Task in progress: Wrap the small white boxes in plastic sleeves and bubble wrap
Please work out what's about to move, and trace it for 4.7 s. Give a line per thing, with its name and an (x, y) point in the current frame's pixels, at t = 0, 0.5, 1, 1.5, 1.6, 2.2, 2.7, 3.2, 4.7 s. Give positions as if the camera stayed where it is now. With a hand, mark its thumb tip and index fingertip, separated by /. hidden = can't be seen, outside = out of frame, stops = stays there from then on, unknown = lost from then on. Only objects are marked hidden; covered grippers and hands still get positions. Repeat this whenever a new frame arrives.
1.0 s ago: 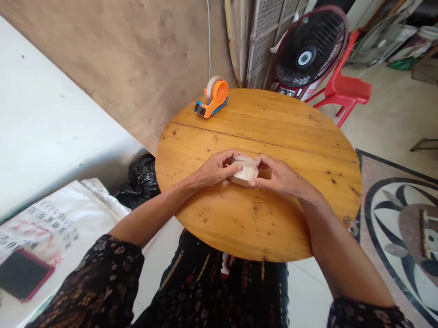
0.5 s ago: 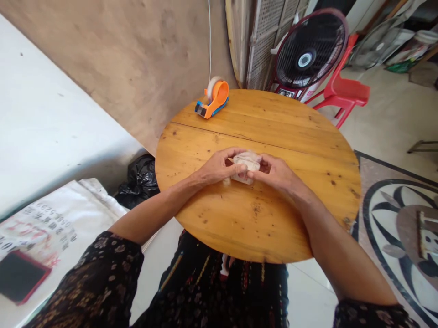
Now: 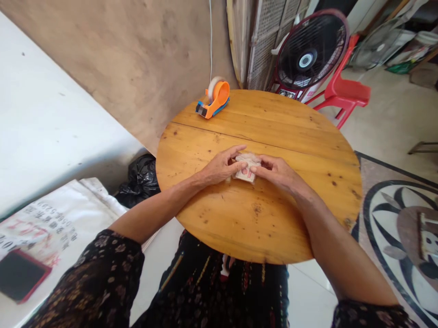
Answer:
left hand: (248, 164)/(247, 147) (251, 167)/(248, 145) (252, 170)/(250, 146) (254, 172)/(253, 148) (254, 172)/(253, 148) (253, 168)/(252, 150) (251, 172)/(253, 149) (249, 171)/(251, 148) (249, 170)/(254, 158)
right hand: (249, 168)/(246, 163) (251, 164)/(249, 162) (258, 157)/(257, 155) (260, 153)/(258, 159) (259, 154)/(256, 160) (252, 162)/(247, 167) (256, 167)/(248, 165) (251, 169)/(248, 166) (250, 180)/(253, 154)

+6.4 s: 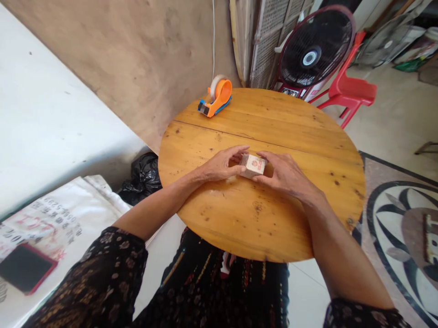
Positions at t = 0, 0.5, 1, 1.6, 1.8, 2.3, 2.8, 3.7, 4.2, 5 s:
left hand: (247, 171)/(251, 149) (244, 181)/(250, 147) (249, 178)/(253, 147) (248, 177)/(251, 149) (245, 175)/(246, 146) (247, 170)/(246, 159) (245, 170)/(244, 163) (241, 168)/(243, 165) (234, 166)/(242, 157) (238, 164)/(241, 159)
right hand: (253, 178)/(254, 154) (257, 183)/(257, 150) (258, 178)/(256, 150) (256, 178)/(259, 147) (262, 178)/(265, 150) (259, 171)/(261, 166) (264, 173)/(263, 168) (263, 171)/(260, 167) (265, 172)/(264, 166) unknown

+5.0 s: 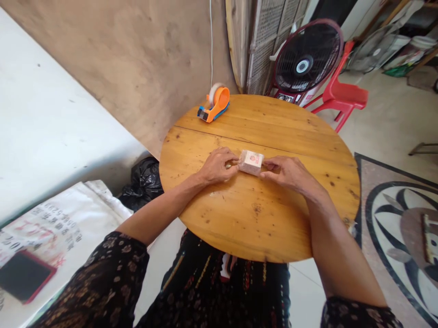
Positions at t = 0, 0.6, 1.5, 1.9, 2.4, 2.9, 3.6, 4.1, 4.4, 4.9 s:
small white box with red logo: (252, 162) (253, 162) (251, 164) (251, 164) (252, 164) (251, 165) (250, 166) (251, 166) (253, 169) (255, 175)
bubble wrap sheet: (250, 162) (252, 162) (251, 164) (250, 164) (251, 164) (251, 165) (250, 166) (251, 166) (254, 165) (260, 166)
left hand: (236, 166)/(240, 162) (242, 169)/(248, 152) (241, 171)/(246, 155) (235, 168)/(243, 152) (243, 168)/(249, 158) (242, 167)/(249, 159) (242, 167)/(250, 159) (246, 171)/(249, 162) (249, 174)/(252, 153) (251, 182)/(253, 163)

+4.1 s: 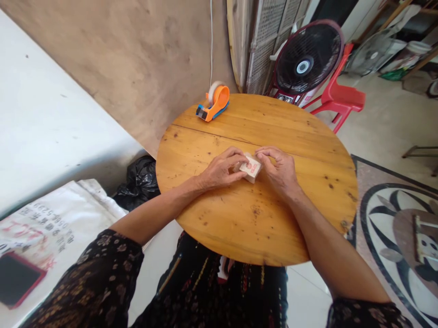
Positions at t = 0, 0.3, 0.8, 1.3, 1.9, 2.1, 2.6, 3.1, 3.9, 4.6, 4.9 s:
small white box with red logo: (250, 168) (253, 170) (254, 176) (249, 185) (248, 186) (249, 187) (245, 183) (242, 174) stops
bubble wrap sheet: (250, 168) (253, 167) (260, 168) (261, 171) (260, 171) (261, 173) (251, 168) (245, 160) (252, 161) (250, 164) (246, 164)
left hand: (246, 173)/(249, 164) (248, 176)/(252, 154) (250, 184)/(252, 165) (248, 177)/(233, 181) (248, 169)/(252, 162) (249, 172)/(259, 169) (249, 160)/(245, 165) (241, 150)/(237, 156) (237, 149)/(235, 151) (245, 156)/(231, 157) (234, 161)/(233, 156)
right hand: (259, 154)/(253, 159) (267, 150)/(260, 155) (280, 144)/(276, 149) (294, 140)/(287, 147) (292, 141)/(288, 149) (287, 140)/(285, 149) (272, 133)/(273, 137) (306, 124)/(302, 126) (254, 160)/(252, 167) (247, 157)/(249, 167) (246, 164)/(245, 164)

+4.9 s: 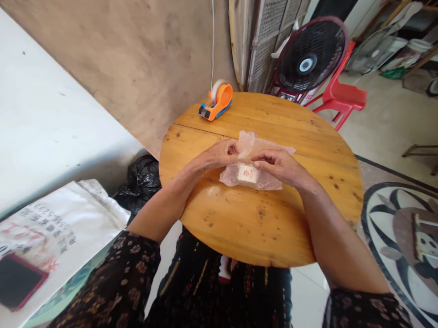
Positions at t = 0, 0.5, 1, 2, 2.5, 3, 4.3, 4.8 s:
small white box with red logo: (248, 175) (248, 175) (248, 175) (246, 175) (250, 176) (303, 159) stops
bubble wrap sheet: (252, 165) (249, 167) (248, 168) (245, 178) (245, 180) (242, 174) (245, 175) (246, 178)
left hand: (239, 161)/(238, 156) (226, 152)/(227, 148) (227, 151)/(232, 149) (241, 196)/(256, 161) (245, 198)/(260, 155) (241, 196)/(253, 165) (239, 191)/(249, 162) (242, 184)/(249, 164)
right hand: (252, 164)/(250, 164) (257, 173)/(256, 179) (256, 163)/(260, 172) (247, 187)/(240, 163) (250, 183)/(243, 170) (303, 165)/(304, 156) (259, 163)/(254, 154) (255, 178)/(254, 155)

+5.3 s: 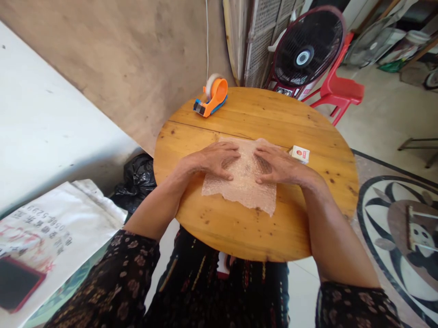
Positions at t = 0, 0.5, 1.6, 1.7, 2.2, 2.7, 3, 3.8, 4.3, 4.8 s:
small white box with red logo: (300, 155) (300, 155) (300, 155) (300, 155) (300, 155) (297, 156) (295, 157) (280, 153) (248, 169) (243, 167)
left hand: (230, 180)/(240, 157) (242, 175)/(248, 170) (240, 184)/(248, 166) (240, 185)/(248, 166) (240, 188)/(252, 161) (240, 189)/(253, 160) (240, 190)/(251, 160) (240, 188)/(253, 154) (241, 189)/(252, 154) (240, 187)/(252, 145)
right hand: (258, 180)/(252, 154) (257, 178)/(254, 156) (259, 178)/(254, 161) (260, 176)/(255, 160) (260, 170)/(255, 155) (265, 161)/(262, 151) (285, 154)/(286, 140) (280, 161)/(280, 137) (250, 174)/(243, 160) (246, 175)/(239, 158)

